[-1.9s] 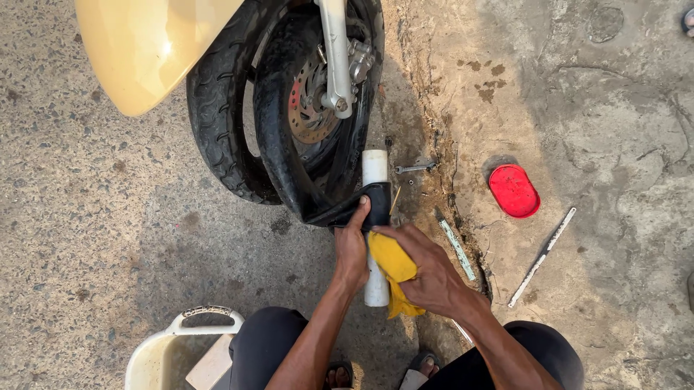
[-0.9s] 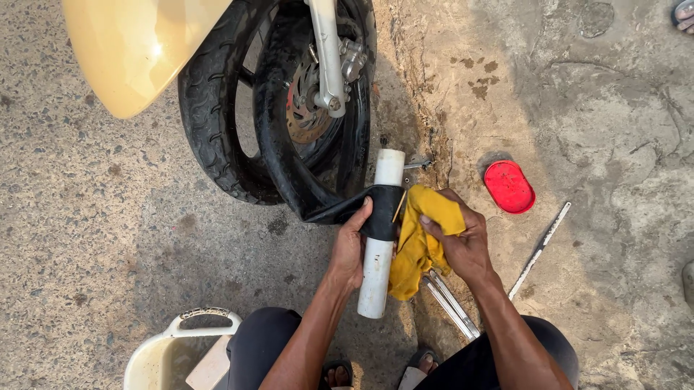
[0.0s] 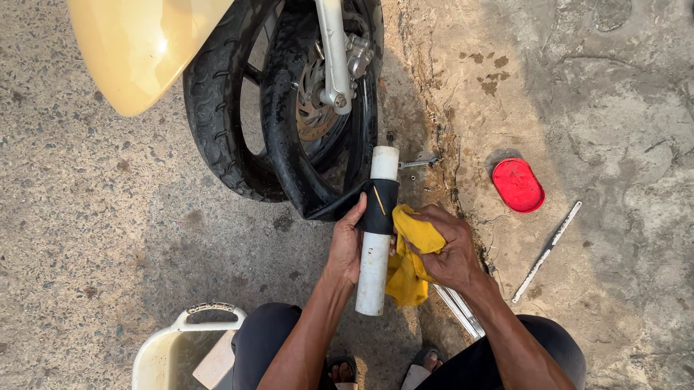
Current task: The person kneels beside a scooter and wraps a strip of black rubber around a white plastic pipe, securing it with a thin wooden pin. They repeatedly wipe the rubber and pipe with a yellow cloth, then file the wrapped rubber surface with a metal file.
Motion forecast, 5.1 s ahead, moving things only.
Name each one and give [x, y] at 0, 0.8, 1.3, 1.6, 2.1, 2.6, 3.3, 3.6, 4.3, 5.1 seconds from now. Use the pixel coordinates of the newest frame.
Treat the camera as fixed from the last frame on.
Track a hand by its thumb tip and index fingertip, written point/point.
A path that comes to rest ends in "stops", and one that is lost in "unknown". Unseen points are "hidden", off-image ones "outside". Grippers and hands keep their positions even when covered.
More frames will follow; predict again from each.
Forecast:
black rubber inner tube: [310, 198] [302, 195] [312, 200] [319, 203] [312, 201] [317, 203] [318, 203] [318, 205] [318, 201] [292, 200]
yellow cloth: [411, 251] [403, 260] [401, 270] [399, 253] [405, 266] [396, 249] [395, 251] [393, 253] [392, 254] [397, 281]
thin wooden pin: [380, 200] [384, 196] [406, 206] [413, 205] [405, 198] [409, 199] [410, 201] [404, 203] [407, 205] [384, 195]
left hand: [362, 194]/[388, 207] [358, 192]/[380, 201] [375, 203]/[380, 205] [379, 208]/[388, 211] [373, 203]/[379, 198] [378, 212]/[389, 209] [373, 206]/[384, 210] [367, 203]/[375, 205] [368, 204]/[379, 214] [356, 193]/[378, 202]
right hand: [407, 235]/[406, 214] [401, 256]/[389, 224] [392, 267]/[379, 236] [396, 251]/[391, 210] [396, 250]/[391, 218] [390, 243]/[386, 204] [389, 246]/[385, 204] [386, 250]/[380, 212] [391, 262]/[376, 221] [400, 284]/[375, 250]

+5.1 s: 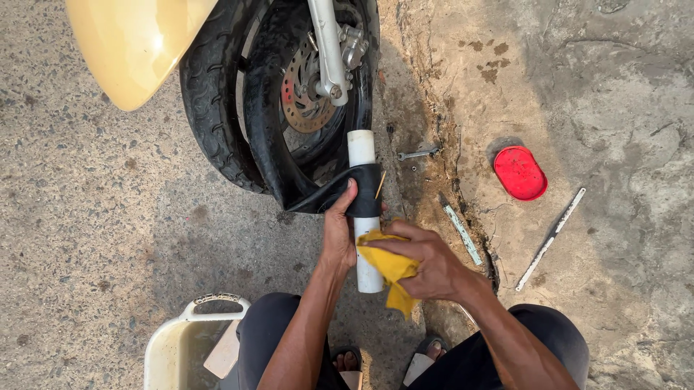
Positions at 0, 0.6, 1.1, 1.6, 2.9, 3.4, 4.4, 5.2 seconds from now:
white plastic pipe: [365, 213] [363, 217] [375, 222] [363, 212] [376, 212] [382, 219] [364, 211] [371, 220]
black rubber inner tube: [291, 191] [293, 186] [301, 188] [291, 185] [301, 190] [322, 189] [287, 184] [302, 183]
yellow cloth: [395, 268] [394, 249] [401, 218] [414, 239] [423, 253] [395, 240] [420, 264] [414, 230]
thin wooden pin: [381, 184] [366, 189] [383, 195] [365, 182] [393, 184] [387, 184] [375, 183] [367, 190]
left hand: [353, 183]/[375, 191] [345, 179]/[374, 190] [357, 182]/[384, 197] [342, 175]/[380, 194] [361, 185]/[374, 189] [373, 204]/[377, 191] [345, 179]/[368, 187] [351, 182]/[389, 192]
right hand: [397, 271]/[373, 238] [389, 239]/[378, 212] [398, 211]/[391, 192] [425, 192]/[426, 185] [412, 218]/[408, 210] [388, 220]/[381, 189] [408, 222]/[402, 216] [419, 194]/[422, 178]

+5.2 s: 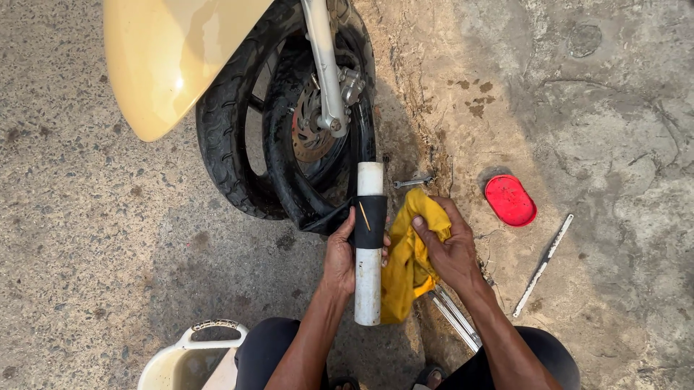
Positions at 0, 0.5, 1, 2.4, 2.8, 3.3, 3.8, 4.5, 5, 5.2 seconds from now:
yellow cloth: [410, 255] [418, 280] [399, 263] [391, 257] [412, 250] [396, 287] [401, 308] [412, 275] [409, 263] [398, 255]
thin wooden pin: [364, 216] [365, 217] [367, 218] [358, 210] [376, 212] [393, 222] [391, 216] [378, 214] [379, 218] [374, 223]
left hand: [349, 209]/[385, 218] [351, 209]/[388, 220] [353, 210]/[383, 220] [346, 204]/[370, 207] [351, 209]/[376, 221] [362, 218]/[367, 222] [359, 213]/[364, 214] [352, 211]/[376, 222] stops
right hand: [414, 219]/[416, 204] [403, 236]/[405, 229] [401, 240]/[387, 216] [386, 246]/[389, 224] [411, 245]/[409, 221] [386, 274]/[378, 247] [383, 272]/[378, 253] [404, 242]/[402, 231] [406, 235]/[406, 220] [388, 250]/[386, 234]

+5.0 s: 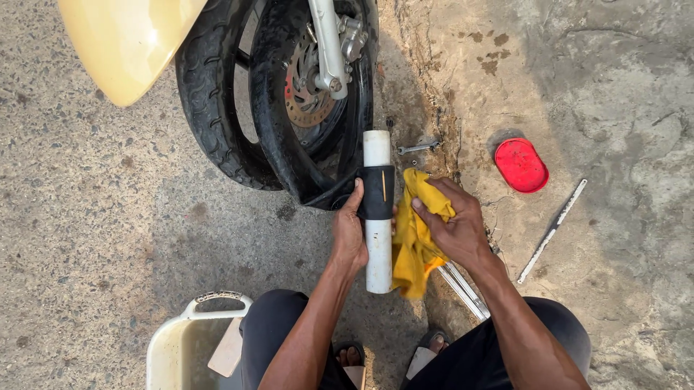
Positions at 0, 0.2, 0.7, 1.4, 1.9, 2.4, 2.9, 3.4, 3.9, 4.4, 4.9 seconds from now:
white plastic pipe: [377, 212] [375, 217] [380, 215] [374, 210] [389, 222] [373, 221] [371, 222] [382, 214] [382, 223] stops
yellow cloth: [415, 233] [404, 225] [417, 216] [408, 250] [408, 250] [408, 250] [408, 250] [413, 231] [413, 218] [403, 260] [434, 292]
thin wooden pin: [384, 186] [379, 192] [385, 188] [376, 181] [401, 192] hidden hidden hidden hidden hidden hidden
left hand: [359, 182]/[383, 192] [355, 182]/[379, 190] [359, 182]/[386, 191] [351, 181]/[379, 188] [372, 189]/[394, 199] [360, 186]/[382, 190] [359, 190]/[376, 196] [361, 182]/[389, 190] [365, 191]/[386, 195] [363, 193]/[383, 201] [359, 188]/[388, 202]
right hand: [412, 204]/[412, 188] [394, 220]/[392, 203] [413, 198]/[417, 178] [401, 214]/[410, 183] [404, 191]/[401, 190] [594, 197]/[589, 187] outside [401, 240]/[411, 210] [413, 219]/[386, 191] [404, 250]/[381, 226] [426, 271]/[397, 256]

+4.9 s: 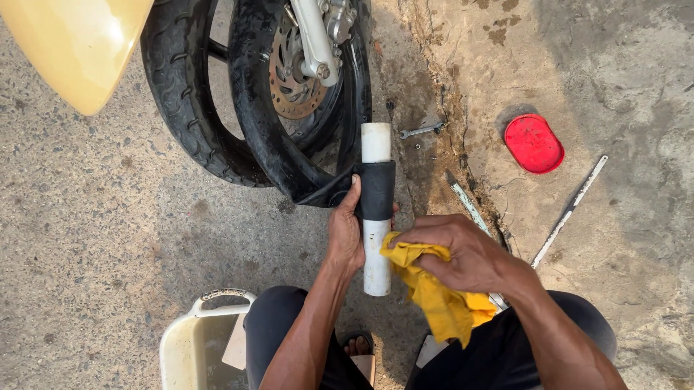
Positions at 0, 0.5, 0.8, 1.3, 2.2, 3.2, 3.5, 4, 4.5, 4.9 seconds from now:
yellow cloth: [434, 284] [410, 210] [404, 241] [405, 246] [399, 289] [409, 298] stops
thin flat metal file blade: [569, 211] [569, 211] [569, 211] [569, 211] [569, 211] [569, 211] [570, 212] [554, 136] [392, 183] [393, 189]
left hand: [353, 179]/[384, 192] [354, 178]/[380, 183] [348, 178]/[372, 185] [349, 177]/[379, 188] [352, 178]/[366, 186] [357, 177]/[380, 192] [357, 176]/[383, 191] [362, 171]/[391, 189] stops
right hand: [425, 263]/[395, 248] [405, 213]/[389, 182] [402, 245]/[378, 215] [403, 258]/[376, 232] [387, 254]/[372, 233] [502, 237]/[492, 227] [551, 209]/[568, 222] [547, 173]/[549, 161] [419, 188]/[417, 182] [427, 185]/[408, 184]

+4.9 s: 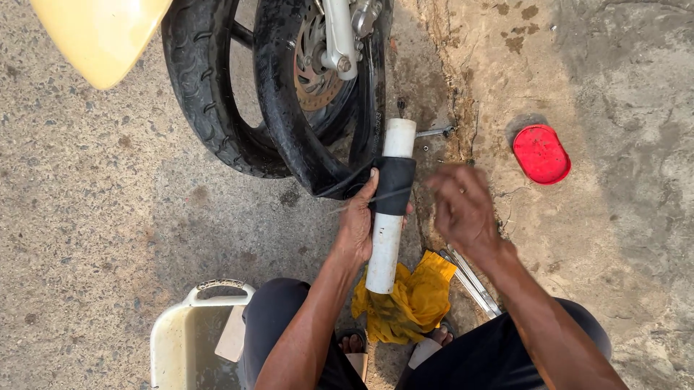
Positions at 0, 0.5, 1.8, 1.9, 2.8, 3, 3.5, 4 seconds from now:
thin flat metal file blade: [407, 191] [409, 180] [403, 200] [412, 193] [401, 206] [414, 190] [402, 199] [395, 207]
left hand: [372, 170]/[400, 185] [370, 169]/[397, 182] [370, 173]/[391, 181] [369, 174]/[388, 183] [370, 172]/[385, 175] [370, 174]/[384, 177] [364, 169]/[389, 178] [362, 168]/[390, 179]

